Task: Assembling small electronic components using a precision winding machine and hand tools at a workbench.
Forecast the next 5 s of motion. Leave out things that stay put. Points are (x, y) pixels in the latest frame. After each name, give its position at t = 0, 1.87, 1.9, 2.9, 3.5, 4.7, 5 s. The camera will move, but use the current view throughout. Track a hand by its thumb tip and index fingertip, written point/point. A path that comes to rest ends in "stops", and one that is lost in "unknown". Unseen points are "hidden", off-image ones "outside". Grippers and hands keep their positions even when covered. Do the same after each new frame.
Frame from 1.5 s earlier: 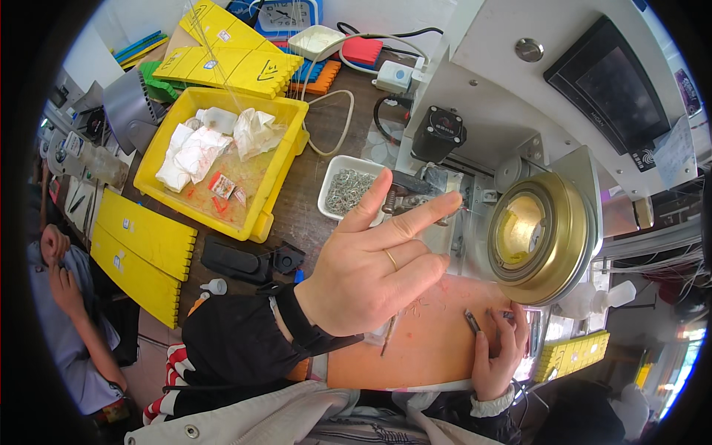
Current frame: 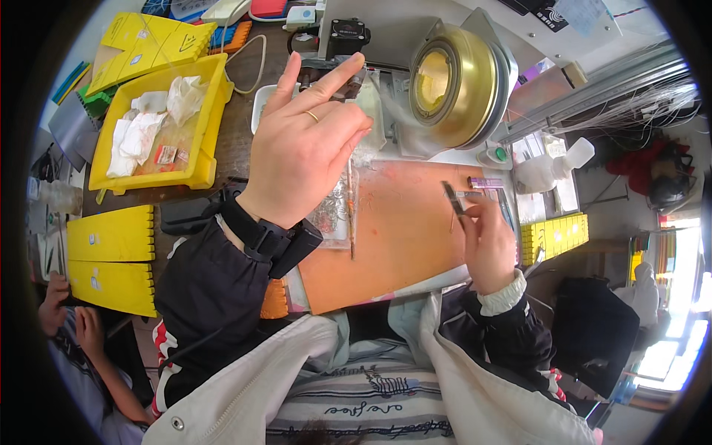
black metal tweezers: (454, 201) (583, 172) (569, 165) (456, 99) (607, 180) (400, 227) (400, 227)
red-handled thread snips: hidden (493, 197) (493, 197) (493, 197) (493, 197) (503, 203) (489, 234)
left hand: (355, 126)/(354, 128) (359, 151)/(372, 142) (360, 153)/(373, 142) (374, 166)/(381, 145) (375, 164)/(388, 141) (211, 65)/(238, 46) (319, 63)/(327, 45)
right hand: (466, 220)/(470, 203) (487, 166)/(517, 131) (477, 162)/(508, 126) (415, 93)/(416, 69) (599, 169)/(596, 156) (514, 209)/(512, 208) (490, 239)/(479, 223)

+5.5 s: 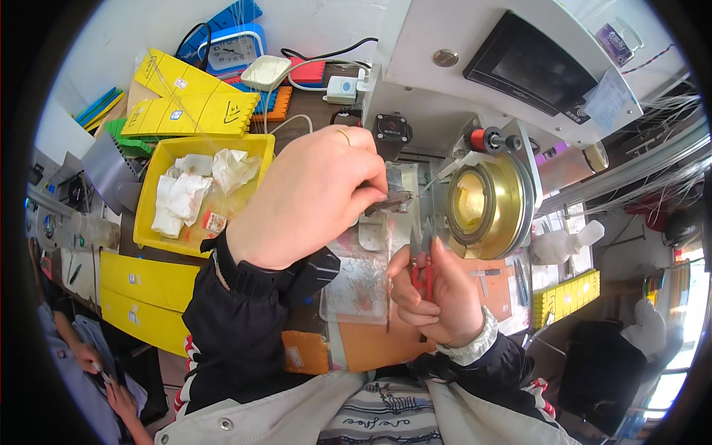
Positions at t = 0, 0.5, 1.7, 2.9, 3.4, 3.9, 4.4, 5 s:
red-handled thread snips: (422, 254) (420, 242) (487, 287) (507, 284) stops
thin clear line with small metal hooks: (387, 196) (417, 193) (457, 274) (387, 204) (397, 191) (430, 246) (435, 252) (434, 256)
left hand: (375, 197)/(372, 184) (401, 198)/(392, 194) (447, 285)/(439, 277) (349, 200)/(377, 214) (342, 174)/(343, 166) (418, 245)/(422, 244) (421, 259)/(431, 254) (417, 243)/(421, 244)
right hand: (441, 234)/(385, 272) (439, 218)/(400, 252) (500, 282)/(456, 288) (407, 191)/(395, 191) (405, 189)/(402, 196) (427, 248)/(421, 254) (440, 250)/(435, 254) (456, 273)/(439, 266)

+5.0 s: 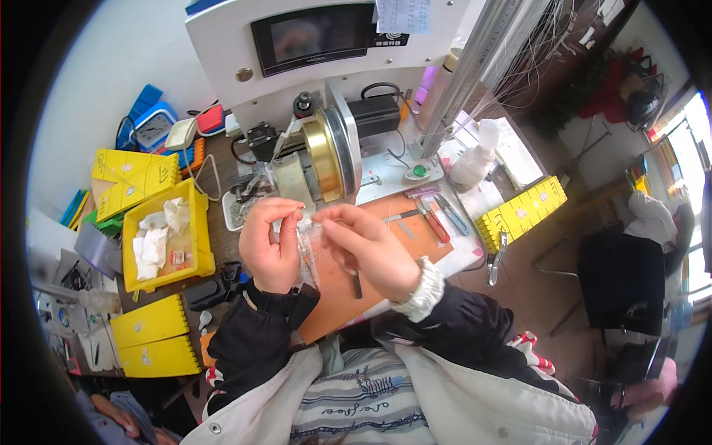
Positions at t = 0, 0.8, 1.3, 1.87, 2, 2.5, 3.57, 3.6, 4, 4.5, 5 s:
small white glue bottle: (487, 138) (553, 159) (407, 212) (387, 216) (386, 217) (391, 217) (548, 159) (546, 156) (491, 144) stops
thin clear line with small metal hooks: (308, 215) (325, 215) (322, 217) (339, 228) (339, 229) (340, 228) (313, 220) (312, 220) (282, 203) (307, 168) (310, 160)
left hand: (293, 210)/(291, 209) (309, 224)/(308, 219) (307, 231)/(309, 220) (321, 253)/(320, 240) (322, 252)/(320, 241) (324, 253)/(321, 243) (302, 225)/(305, 220) (303, 224)/(305, 219) (275, 207)/(275, 203) (297, 173)/(296, 164) (308, 163)/(305, 155)
right hand: (330, 221)/(320, 222) (551, 155)/(550, 153) (460, 243)/(436, 194) (436, 233)/(413, 204) (432, 234)/(412, 205) (435, 231)/(415, 205) (541, 156)/(540, 148) (541, 151)/(540, 146) (487, 152)/(494, 145) (432, 190)/(431, 176) (347, 167)/(346, 157)

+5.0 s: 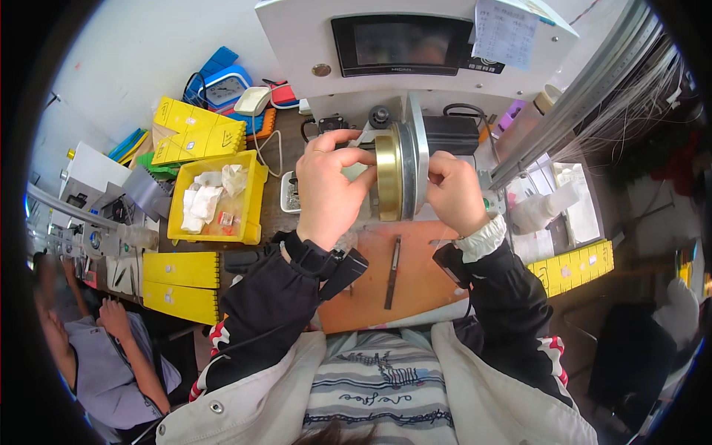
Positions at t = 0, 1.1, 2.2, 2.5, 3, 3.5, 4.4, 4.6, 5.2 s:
thin clear line with small metal hooks: (376, 165) (489, 287) (489, 300) (489, 293) (377, 238) (348, 200) hidden hidden (481, 263)
left hand: (374, 168)/(372, 159) (462, 290)/(471, 281) (461, 288)/(460, 281) (467, 286)/(460, 277) (379, 231)/(374, 231) (334, 193)/(329, 201) (346, 210)/(341, 217) (362, 217)/(357, 221) (429, 270)/(446, 270)
right hand: (412, 179)/(413, 169) (480, 300)/(495, 278) (472, 309)/(485, 297) (467, 337)/(481, 298) (487, 251)/(503, 215) (515, 209)/(526, 177) unknown

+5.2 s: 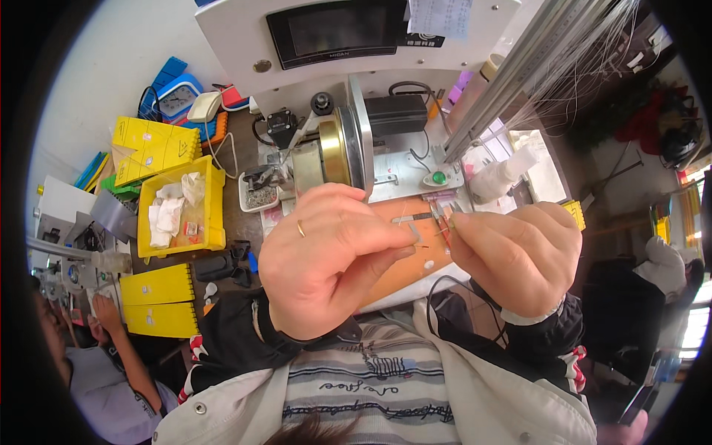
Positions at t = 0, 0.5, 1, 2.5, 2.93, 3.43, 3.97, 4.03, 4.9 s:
thin clear line with small metal hooks: (435, 231) (458, 256) (416, 267) hidden (555, 264) (532, 243) (527, 247) (531, 248) (554, 233)
left hand: (384, 245)/(399, 242) (426, 255)/(444, 250) (407, 275)/(418, 278) (522, 306)/(538, 287) (501, 276)/(511, 247) (501, 278)/(512, 249) (498, 279)/(511, 248) (497, 281)/(511, 248) (491, 283)/(509, 247)
right hand: (473, 238)/(469, 217) (485, 265)/(479, 245) (562, 251)/(555, 247) (589, 354)/(586, 349) (556, 265)/(551, 266) (534, 245)/(530, 246) (529, 249)/(526, 249) (536, 252)/(534, 250) (552, 237)/(556, 237)

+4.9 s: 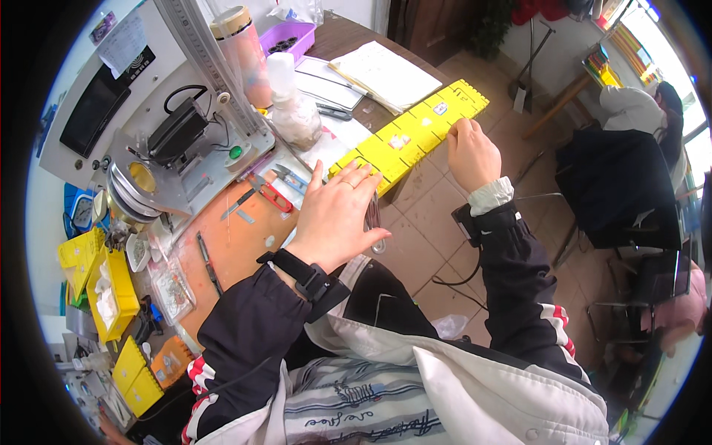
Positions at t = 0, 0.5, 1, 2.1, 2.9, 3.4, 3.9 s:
thin clear line with small metal hooks: (451, 130) (566, 153) hidden hidden hidden hidden hidden
left hand: (382, 230)/(377, 176) (390, 224)/(374, 166) (428, 259)/(400, 153) (160, 250)/(179, 247) (212, 277)/(228, 277) (235, 287)/(252, 287) (195, 289)/(203, 268)
right hand: (451, 136)/(458, 134) (572, 154)/(570, 155) (668, 198)/(661, 161) unknown

